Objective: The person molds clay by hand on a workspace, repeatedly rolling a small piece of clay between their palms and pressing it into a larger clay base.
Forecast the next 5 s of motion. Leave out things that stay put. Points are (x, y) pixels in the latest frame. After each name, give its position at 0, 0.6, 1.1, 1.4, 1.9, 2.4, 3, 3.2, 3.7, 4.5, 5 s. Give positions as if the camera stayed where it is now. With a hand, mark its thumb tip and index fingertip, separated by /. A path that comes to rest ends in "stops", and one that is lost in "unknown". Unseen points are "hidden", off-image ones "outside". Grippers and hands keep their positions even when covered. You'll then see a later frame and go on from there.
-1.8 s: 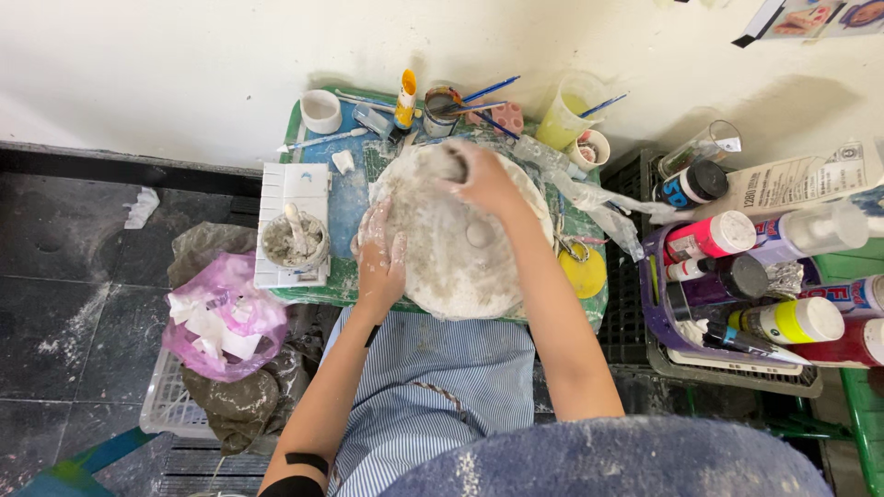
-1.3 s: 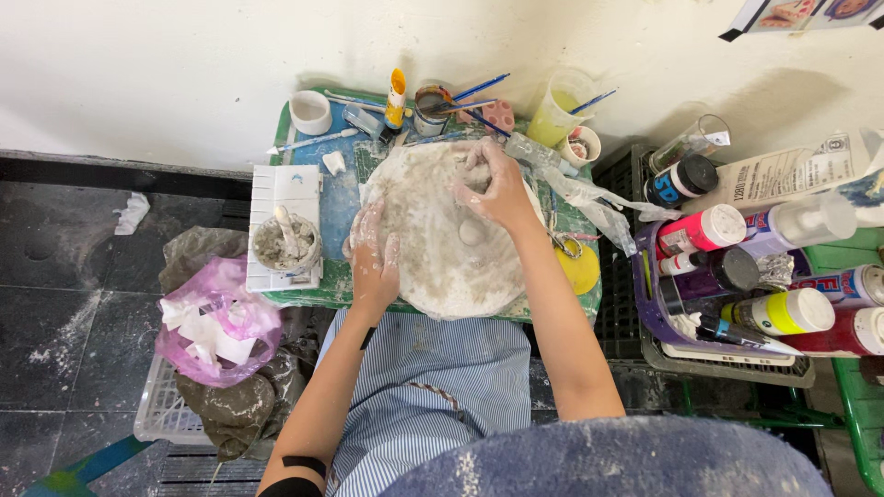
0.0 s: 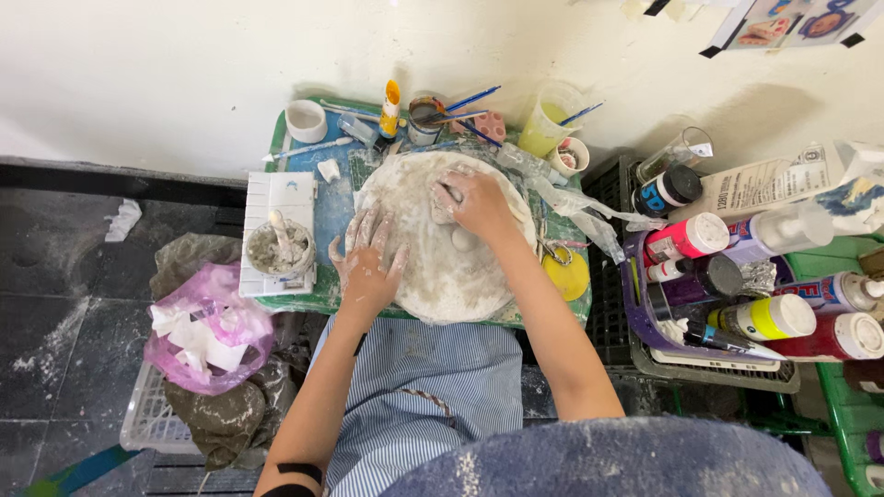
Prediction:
large rough lump of gray clay: (446, 202) (484, 159) (436, 151) (419, 156) (434, 167) stops
small smooth clay ball: (464, 237) (464, 237) (464, 237) (464, 237) (463, 232) (449, 262) (454, 276) (461, 282) (482, 280) (436, 282) (417, 288)
left hand: (405, 252)/(390, 216) (402, 249)/(387, 215) (408, 253)/(389, 217) (409, 253)/(385, 219) (406, 265)/(397, 239) (433, 258)/(449, 260) (440, 276)/(454, 271) (449, 283)/(458, 275) (428, 270)/(454, 264) (388, 236)/(451, 227) (370, 237)/(441, 205)
right hand: (436, 190)/(439, 182) (476, 147)/(469, 153) (423, 146)/(426, 143) (403, 148)/(412, 145) (454, 250)/(465, 216) (441, 286)/(451, 247) (436, 299)/(444, 255) (438, 296)/(443, 265) (449, 277)/(464, 275) (422, 306)/(435, 265) (410, 310)/(425, 270)

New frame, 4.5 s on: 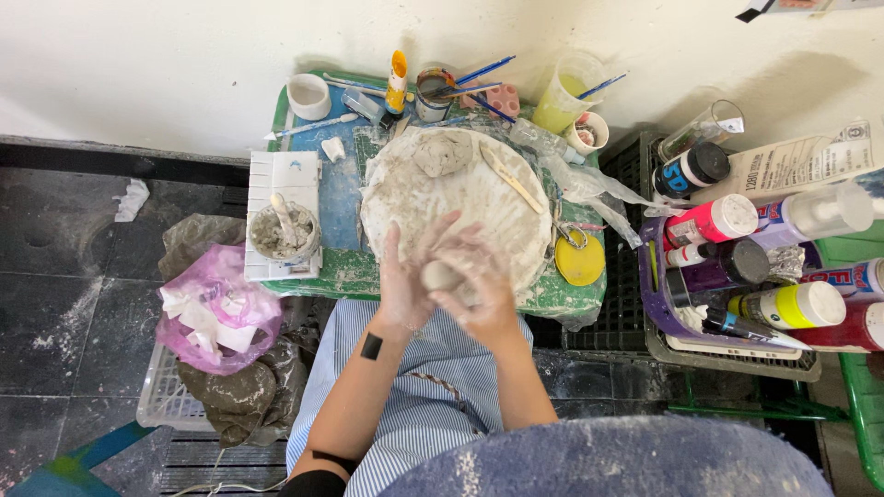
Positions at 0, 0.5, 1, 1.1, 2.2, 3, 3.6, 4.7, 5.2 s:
small smooth clay ball: (441, 276) (423, 282) (425, 288) (429, 291) (430, 290) (425, 276) (450, 264) (465, 274) (473, 289)
left hand: (392, 228)/(457, 219) (374, 229)/(447, 197) (396, 232)/(463, 218) (407, 233)/(471, 230) (386, 227)/(451, 207) (398, 229)/(460, 223) (439, 264)/(463, 247) (473, 298)/(446, 246) (469, 311)/(456, 258)
right hand: (427, 299)/(440, 258) (415, 304)/(430, 263) (423, 319)/(432, 267) (424, 319)/(428, 271) (423, 318)/(435, 244) (409, 306)/(427, 255) (437, 299)/(456, 245) (430, 279)/(454, 251) (433, 294)/(454, 278)

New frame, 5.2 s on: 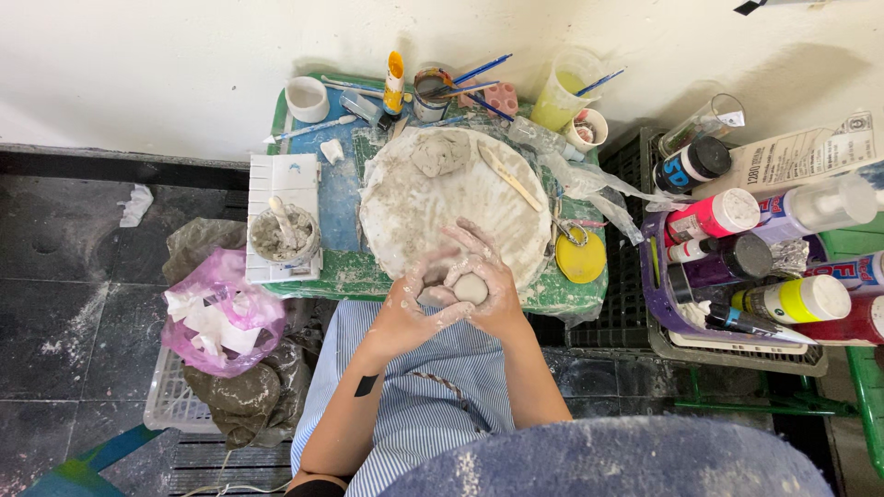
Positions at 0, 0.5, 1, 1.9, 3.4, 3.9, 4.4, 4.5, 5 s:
small smooth clay ball: (471, 289) (470, 287) (475, 290) (475, 293) (454, 276) (418, 295) (434, 301) (437, 303) (454, 310)
left hand: (467, 310)/(454, 257) (467, 305)/(450, 249) (471, 311)/(452, 248) (461, 299)/(463, 255) (452, 293)/(437, 247) (362, 234)/(444, 209) (398, 259)/(443, 220) (398, 262)/(439, 220) (385, 253)/(444, 212)
right hand: (431, 294)/(452, 277) (431, 298)/(451, 275) (433, 299)/(451, 274) (433, 291)/(455, 278) (439, 309)/(455, 248) (412, 327)/(423, 276) (424, 284)/(426, 224) (422, 281)/(429, 211) (473, 256)/(463, 203)

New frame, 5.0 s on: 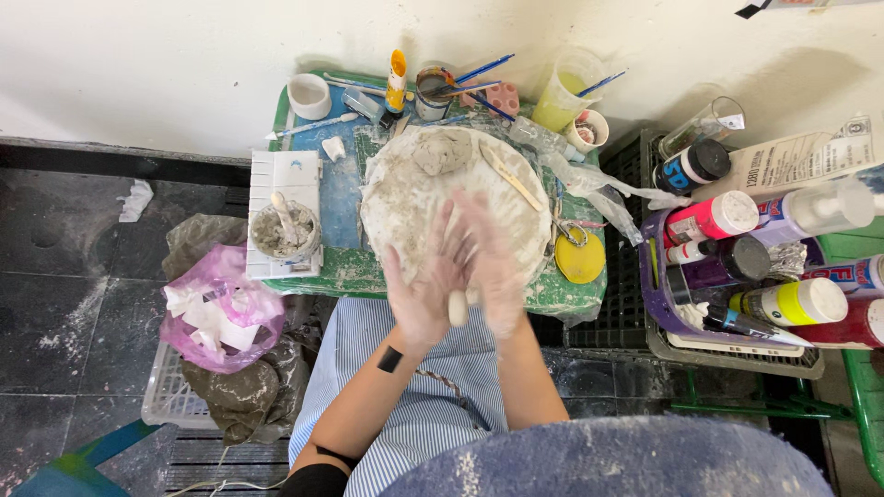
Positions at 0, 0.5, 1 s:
small smooth clay ball: (457, 308) (464, 281) (458, 275)
left hand: (388, 250)/(448, 209) (414, 194)/(464, 167) (411, 202)/(452, 186)
right hand: (478, 254)/(467, 200) (527, 181)/(507, 166) (531, 166)/(498, 165)

